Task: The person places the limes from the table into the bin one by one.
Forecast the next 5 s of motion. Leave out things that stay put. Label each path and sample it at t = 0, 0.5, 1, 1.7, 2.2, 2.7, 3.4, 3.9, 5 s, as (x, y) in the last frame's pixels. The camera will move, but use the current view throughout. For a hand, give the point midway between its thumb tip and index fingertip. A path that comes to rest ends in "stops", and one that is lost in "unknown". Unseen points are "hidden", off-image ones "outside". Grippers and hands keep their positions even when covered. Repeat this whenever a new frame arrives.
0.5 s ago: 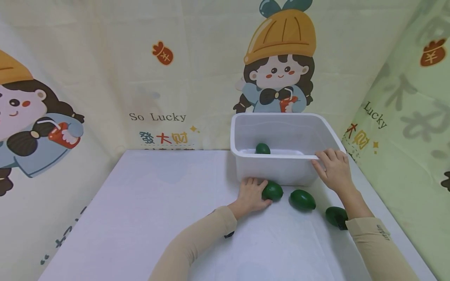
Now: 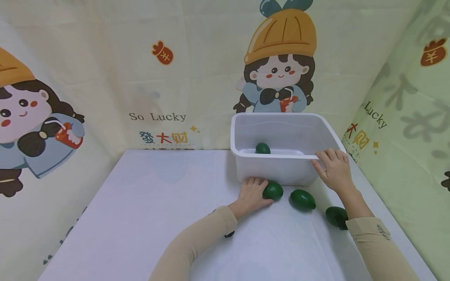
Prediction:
green lime: (272, 190) (272, 190) (274, 191) (273, 190) (272, 189) (273, 188) (274, 185) (273, 183) (271, 172)
left hand: (271, 193) (270, 194) (272, 195) (271, 195) (270, 194) (270, 193) (271, 191) (270, 188) (268, 178)

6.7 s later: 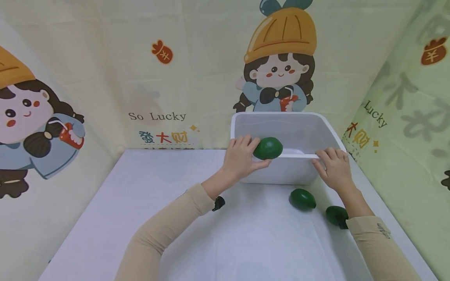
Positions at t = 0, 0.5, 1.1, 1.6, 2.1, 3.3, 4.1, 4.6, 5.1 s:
green lime: (268, 148) (264, 143) (261, 140) (260, 139) (261, 138) (254, 148) hidden hidden hidden
left hand: (265, 153) (262, 148) (260, 144) (259, 142) (260, 141) (259, 141) (270, 149) (277, 157) (284, 166)

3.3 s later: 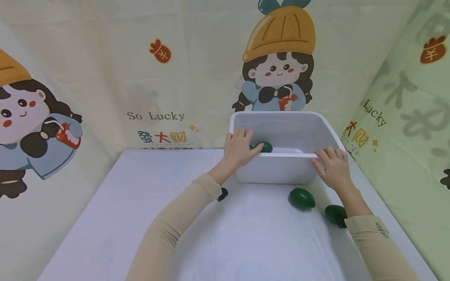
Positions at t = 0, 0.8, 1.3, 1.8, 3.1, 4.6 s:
left hand: (258, 140) (269, 148) (276, 157) (282, 165) (268, 158) (269, 156)

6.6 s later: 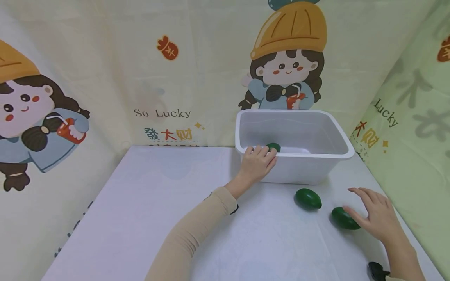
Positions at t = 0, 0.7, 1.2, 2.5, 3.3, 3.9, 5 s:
green lime: (347, 218) (347, 218) (347, 218) (346, 218) (347, 216) (351, 208) (355, 187)
right hand: (351, 201) (354, 213) (354, 218) (352, 224) (353, 221) (355, 215) (360, 192)

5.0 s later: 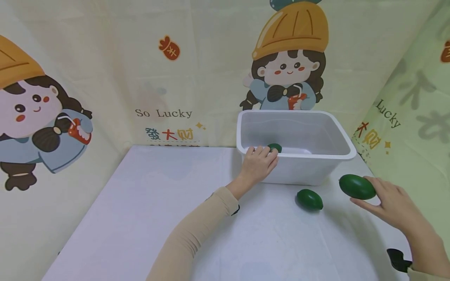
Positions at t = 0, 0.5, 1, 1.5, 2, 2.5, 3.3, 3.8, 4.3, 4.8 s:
green lime: (357, 187) (356, 180) (352, 174) (350, 168) (348, 158) (341, 151) (331, 141) (327, 140) (323, 138) (320, 136)
right hand: (362, 192) (361, 185) (357, 178) (355, 171) (352, 162) (345, 155) (335, 145) (329, 143) (326, 141) (323, 139)

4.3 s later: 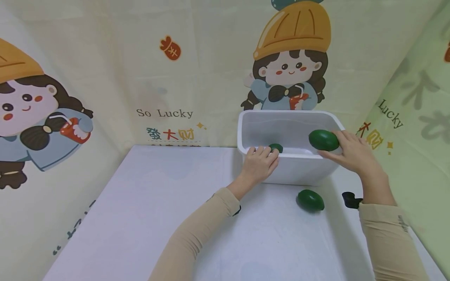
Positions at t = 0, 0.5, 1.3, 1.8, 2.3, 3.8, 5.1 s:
green lime: (324, 140) (321, 138) (294, 148) stops
right hand: (327, 142) (325, 140) (323, 138) (327, 138) (329, 142) (339, 167) (331, 188)

